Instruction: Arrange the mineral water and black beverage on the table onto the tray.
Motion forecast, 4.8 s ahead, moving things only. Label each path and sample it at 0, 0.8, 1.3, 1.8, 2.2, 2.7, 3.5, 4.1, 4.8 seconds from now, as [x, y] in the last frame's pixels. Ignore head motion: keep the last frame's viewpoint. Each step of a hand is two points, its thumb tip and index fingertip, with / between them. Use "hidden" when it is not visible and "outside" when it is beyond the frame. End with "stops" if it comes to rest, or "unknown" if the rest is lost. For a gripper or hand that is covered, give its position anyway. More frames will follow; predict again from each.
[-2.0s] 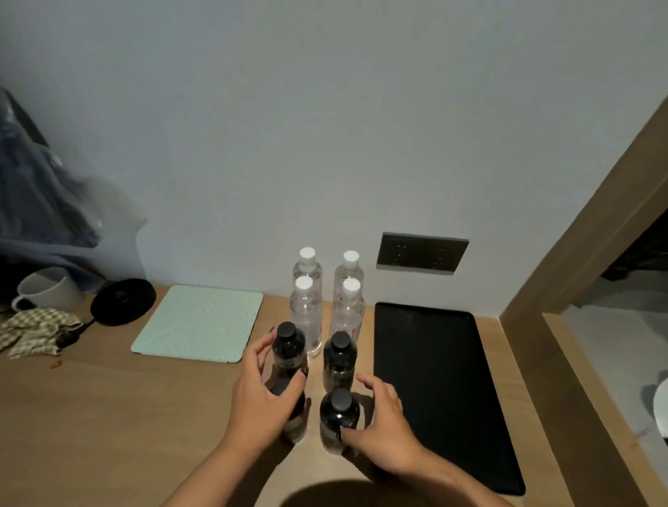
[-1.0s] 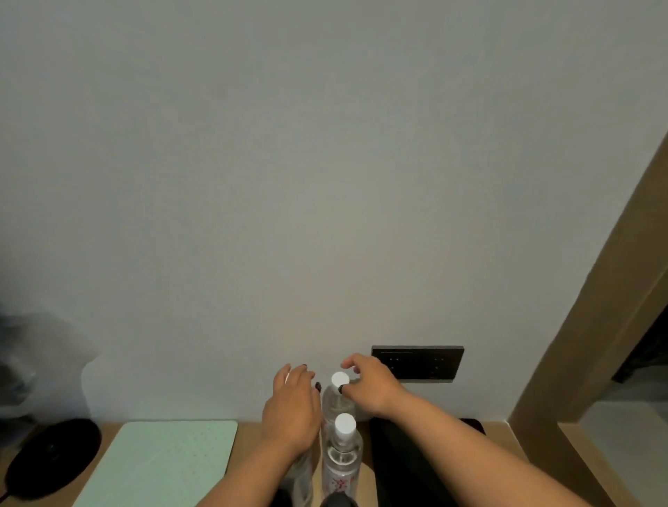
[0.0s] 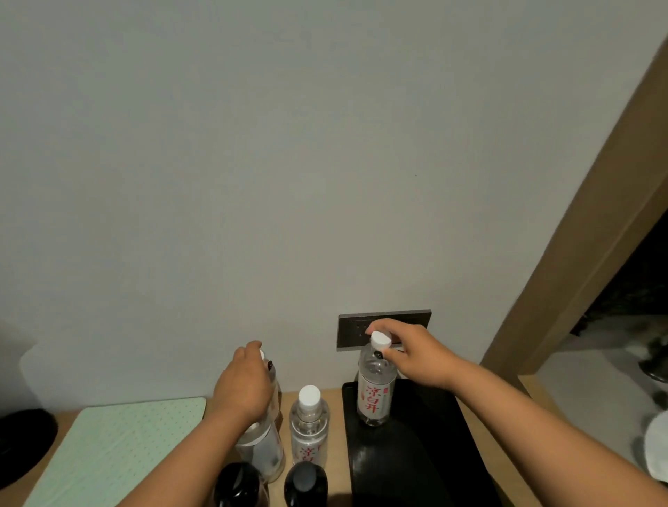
clear water bottle with white cap: [376, 381] [402, 377] [400, 380] [390, 379] [388, 378] [397, 394] [401, 369] [399, 368] [392, 367]
clear water bottle with white cap: [269, 376] [269, 376] [269, 376] [277, 392] [281, 382] [357, 336] [445, 382] [439, 361] [434, 368]
left hand: [264, 361]/[257, 338] [276, 363]/[271, 338] [270, 364]/[267, 353] [282, 368]/[278, 358] [284, 350]/[282, 340] [347, 291]/[371, 270] [394, 386]/[412, 329] [388, 383]/[408, 332] [317, 360]/[307, 327]
right hand: [383, 350]/[365, 333] [411, 354]/[396, 337] [409, 357]/[394, 339] [399, 355]/[386, 337] [393, 360]/[381, 334] [358, 352]/[366, 303] [430, 401]/[440, 375] [418, 380]/[427, 356] [410, 449]/[421, 435]

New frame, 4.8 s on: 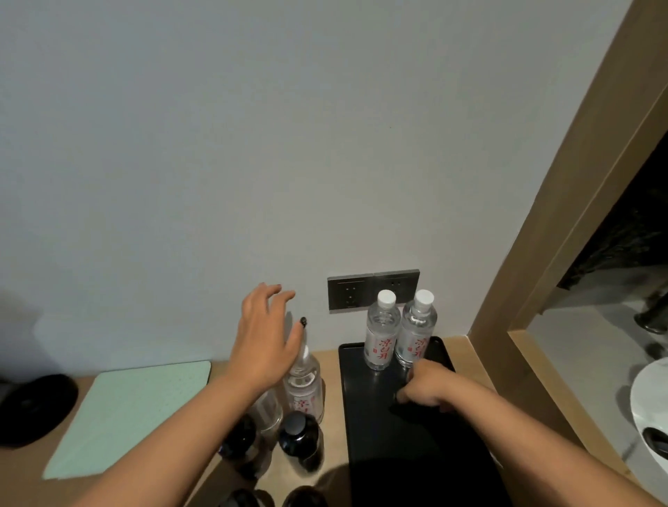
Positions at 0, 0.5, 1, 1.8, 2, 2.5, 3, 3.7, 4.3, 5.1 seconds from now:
clear water bottle with white cap: [303, 383] [298, 383] [310, 378] [381, 368] [380, 363] [380, 369] [383, 370] [389, 364] [393, 359] [387, 360]
clear water bottle with white cap: [265, 409] [256, 404] [255, 403] [260, 395] [258, 396] [256, 401] [265, 362] [417, 398] [438, 358] [431, 362]
left hand: [301, 318]/[291, 288] [261, 349]/[254, 340] [283, 363]/[256, 340] [287, 362]/[265, 336] [286, 363]/[263, 338] [278, 382]/[256, 353] [267, 361]/[265, 326] [420, 407]/[428, 365] [400, 347]/[402, 318] [378, 347]/[375, 308]
right hand: [395, 398]/[407, 386] [296, 370]/[283, 340] [317, 358]/[307, 338] [392, 350]/[380, 323] [390, 344]/[380, 315] [393, 347]/[378, 321] [392, 341]/[400, 301] [393, 430]/[403, 376] [419, 389]/[436, 363] [412, 393]/[430, 365]

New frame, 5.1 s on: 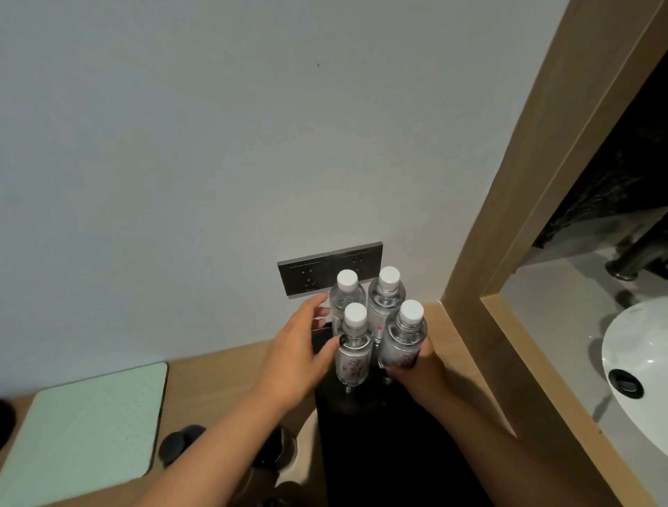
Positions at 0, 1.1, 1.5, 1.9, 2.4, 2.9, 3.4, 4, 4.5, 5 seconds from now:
black beverage bottle: [182, 444] [148, 477] [148, 456] [292, 450] [372, 399] [373, 391] [369, 391] [369, 407] [370, 400] [372, 395]
black beverage bottle: [273, 448] [273, 448] [273, 448] [273, 448] [272, 445] [271, 442] [275, 444] [326, 415] [400, 472] [405, 434]
left hand: [339, 339]/[332, 295] [127, 458]/[116, 443] [105, 427]/[98, 402] [278, 462]/[281, 413] [254, 456]/[277, 423] [259, 449]/[277, 420] [270, 448]/[278, 425] [297, 423]/[309, 394] [413, 485]/[408, 423] [421, 420]/[413, 386]
right hand: [384, 374]/[402, 341] [278, 462]/[310, 392] [171, 506]/[181, 419] [286, 487]/[295, 417] [356, 441]/[379, 391] [356, 417]/[379, 375] [352, 425]/[375, 379] [330, 482]/[350, 411] outside/[407, 461] [391, 478]/[416, 428]

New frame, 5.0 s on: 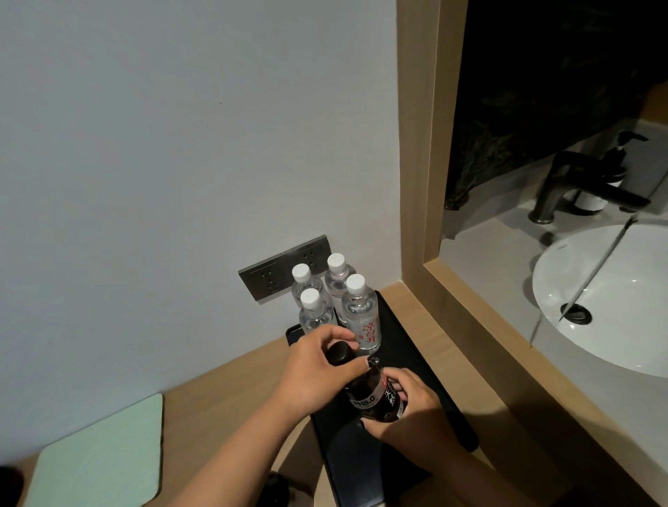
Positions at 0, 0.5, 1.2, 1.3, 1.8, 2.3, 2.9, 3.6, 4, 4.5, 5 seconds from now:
black beverage bottle: [367, 385] [387, 347] [377, 349] stops
black beverage bottle: [282, 491] [282, 491] [282, 491] [282, 491] [282, 491] [282, 492] [313, 468] [359, 406] [358, 403] stops
left hand: [367, 361]/[358, 337] [335, 356]/[335, 331] [342, 355]/[337, 331] [340, 356]/[334, 329] [297, 426]/[298, 403] [278, 492]/[272, 460] [311, 448]/[290, 431] [371, 404]/[338, 377] [329, 393]/[314, 378] [203, 497]/[196, 478] outside
right hand: [363, 425]/[374, 376] [371, 379]/[386, 345] [367, 381]/[377, 351] [372, 390]/[385, 347] [367, 427]/[374, 382] outside/[311, 479] outside/[312, 462] [345, 430]/[355, 399] [345, 441]/[356, 399] [348, 448]/[373, 405] outside/[334, 501]

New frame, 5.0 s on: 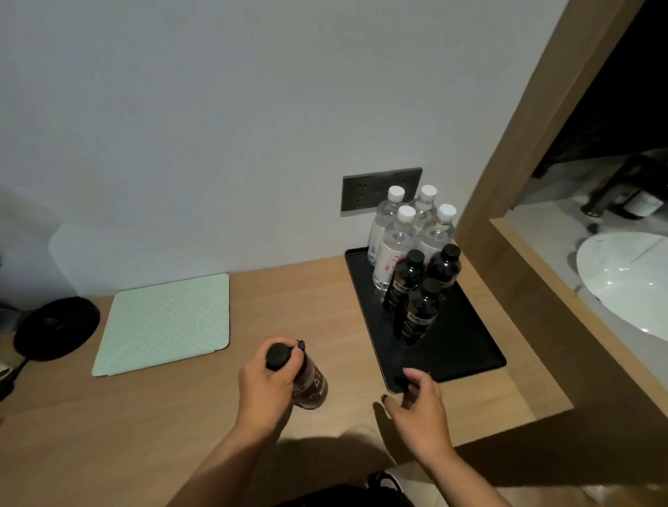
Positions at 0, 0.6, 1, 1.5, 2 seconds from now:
black beverage bottle: [297, 375] [406, 367] [470, 341] [452, 316] [450, 310]
left hand: [299, 352]/[301, 349] [429, 327]/[430, 331] [448, 286]/[437, 271] [433, 303]/[423, 281] [435, 298]/[420, 280]
right hand: [384, 398]/[399, 369] [396, 402]/[411, 358] [455, 365]/[474, 337] [441, 330]/[455, 303] [444, 333]/[456, 303]

